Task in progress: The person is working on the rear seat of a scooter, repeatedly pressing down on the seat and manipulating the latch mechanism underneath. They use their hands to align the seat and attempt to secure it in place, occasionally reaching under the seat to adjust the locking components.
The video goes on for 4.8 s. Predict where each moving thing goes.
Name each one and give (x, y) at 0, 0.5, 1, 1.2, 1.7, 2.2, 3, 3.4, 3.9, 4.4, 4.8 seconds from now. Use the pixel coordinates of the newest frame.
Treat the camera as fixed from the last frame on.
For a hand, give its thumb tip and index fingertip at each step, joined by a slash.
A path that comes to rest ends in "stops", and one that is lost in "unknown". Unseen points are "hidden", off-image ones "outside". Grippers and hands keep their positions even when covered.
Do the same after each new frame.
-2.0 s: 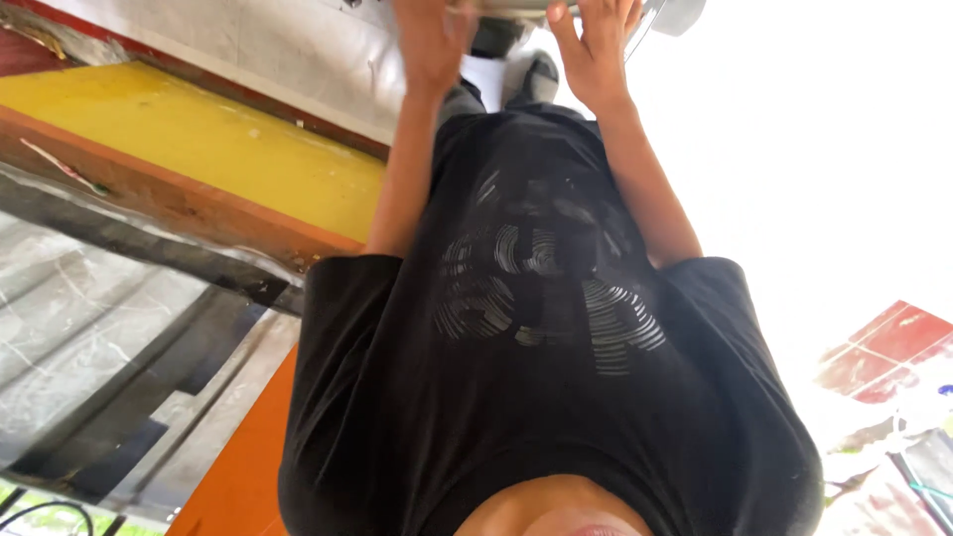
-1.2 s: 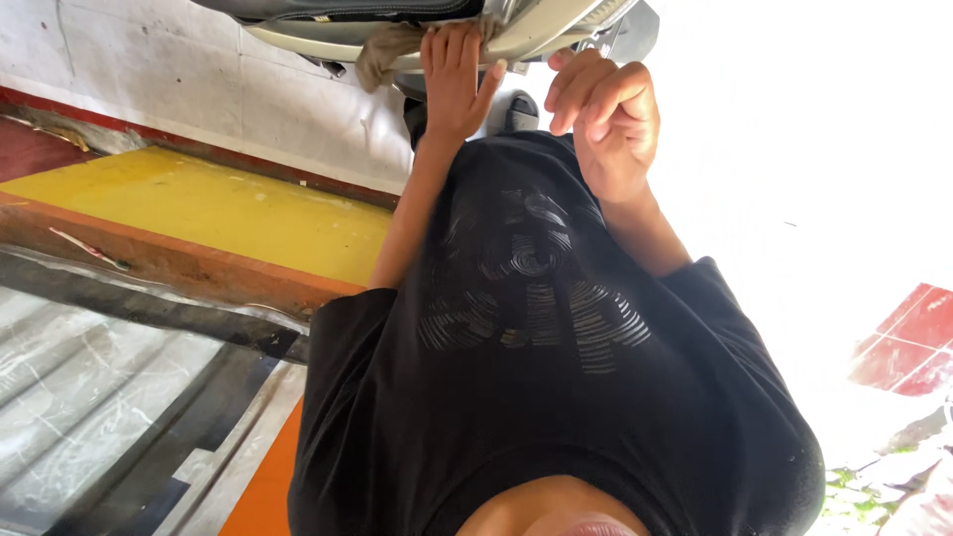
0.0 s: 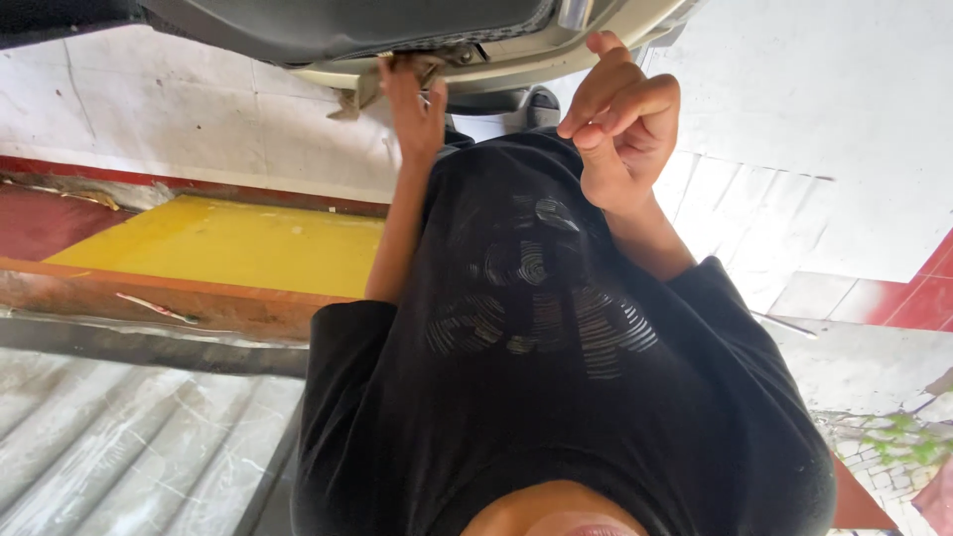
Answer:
brown wiping cloth: (381, 80) (388, 58) (446, 71) (452, 80) (454, 92) (446, 136) (433, 122) (436, 135) (413, 132) (395, 127) (408, 142)
left hand: (430, 78)/(403, 53) (421, 72)/(381, 41) (457, 99)/(434, 55) (476, 118)/(451, 65) (465, 126)/(451, 75) (518, 150)/(510, 116) (460, 116)/(441, 101) (524, 110)/(504, 87) (488, 104)/(449, 86) (435, 97)/(387, 93) (428, 123)/(406, 107)
right hand: (581, 135)/(611, 120) (560, 110)/(585, 101) (633, 45)/(641, 39) (656, 44)/(654, 44) (751, 55)/(745, 58) (750, 59)/(745, 59) (712, 44)/(706, 40) (707, 49)/(699, 54) (698, 48)/(689, 52) (683, 61)/(670, 58) (676, 61)/(664, 58)

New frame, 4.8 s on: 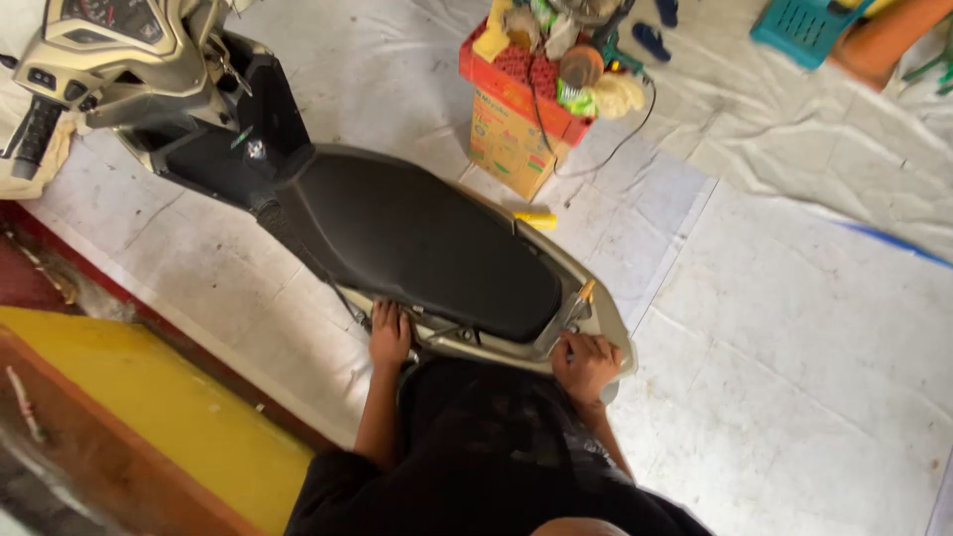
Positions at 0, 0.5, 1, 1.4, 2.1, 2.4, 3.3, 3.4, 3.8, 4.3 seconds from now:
brown wiping cloth: (384, 313) (394, 310) (396, 323) (394, 312) (408, 326) (413, 304) (478, 345) (482, 337) (482, 332) (450, 353)
left hand: (406, 307)/(397, 293) (437, 313)/(428, 289) (452, 319)/(431, 296) (435, 315)/(426, 300) (457, 337)/(441, 305) (429, 316)/(424, 300) (468, 339)/(459, 320) (460, 338)/(458, 320) (428, 333)/(430, 325) (410, 325)/(412, 329)
right hand: (568, 335)/(562, 331) (570, 329)/(566, 326) (558, 324)/(556, 325) (557, 325)/(555, 328) (560, 321)/(559, 320) (559, 321)/(558, 320) (506, 334)/(500, 330) (510, 332)/(504, 332) (535, 339)/(525, 353) (489, 382)/(492, 373)

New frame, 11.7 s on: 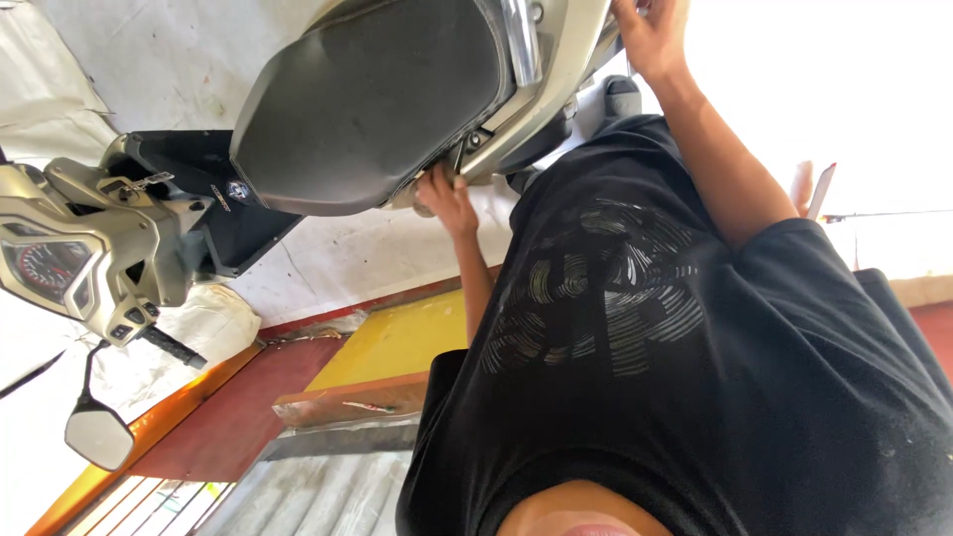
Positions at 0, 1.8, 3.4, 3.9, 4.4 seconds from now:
brown wiping cloth: (421, 192) (437, 200) (471, 184) (447, 199) (488, 177)
left hand: (457, 177)/(436, 158) (487, 193)/(464, 171) (540, 180)/(505, 142) (497, 204)/(463, 175) (558, 183)/(527, 139)

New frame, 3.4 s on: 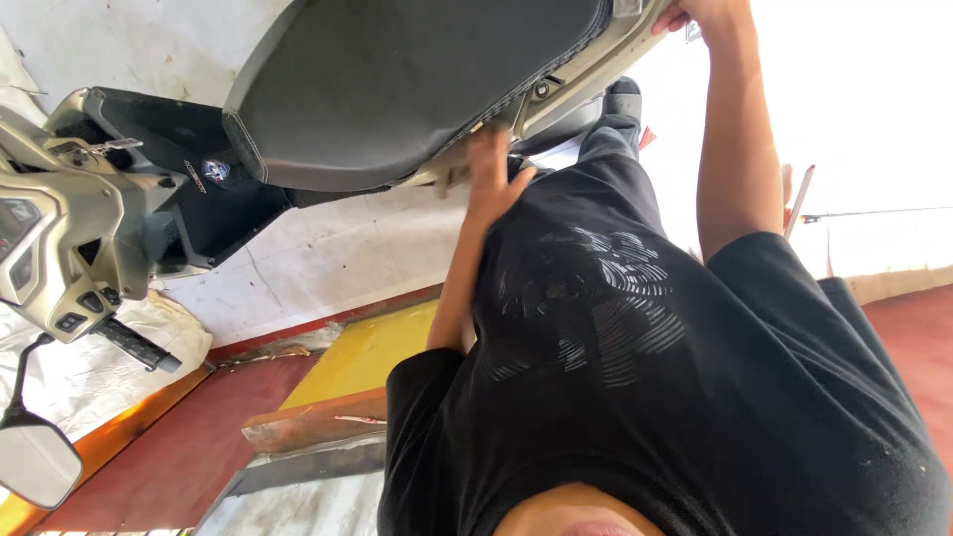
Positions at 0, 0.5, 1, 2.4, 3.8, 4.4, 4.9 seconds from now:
brown wiping cloth: (456, 164) (428, 179) (475, 157) (475, 166) (493, 156) (432, 172) (457, 173)
left hand: (526, 166)/(493, 124) (479, 189)/(447, 155) (546, 168)/(517, 122) (526, 138)/(508, 122) (481, 161)/(477, 151) (408, 169)/(410, 163) (430, 169)/(440, 158)

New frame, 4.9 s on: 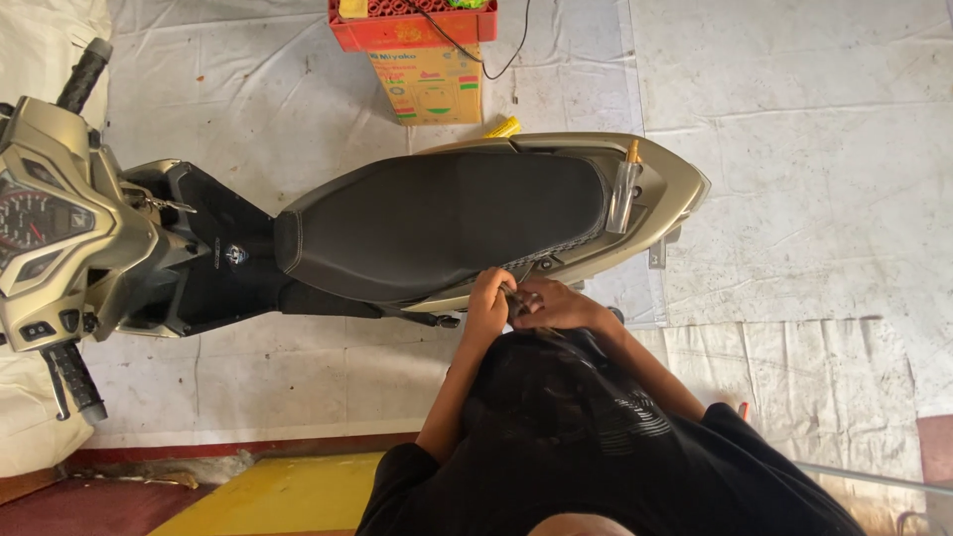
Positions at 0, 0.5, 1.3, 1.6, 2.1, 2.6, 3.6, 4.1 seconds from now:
brown wiping cloth: (515, 301) (528, 303) (562, 316) (579, 321) (591, 278) (575, 287) (481, 295) (497, 299)
left hand: (495, 291)/(509, 285) (513, 302)/(525, 292) (498, 319)/(511, 305) (507, 322)/(513, 317) (512, 292)/(510, 291) (595, 308)/(588, 281) (517, 288)/(495, 278) (506, 302)/(488, 286)
right hand: (521, 312)/(514, 286) (528, 306)/(526, 296) (606, 319)/(606, 315) (637, 322)/(635, 317) (670, 241)/(666, 229) (660, 246)/(664, 229) (655, 222)/(653, 204) (660, 227)/(659, 206)

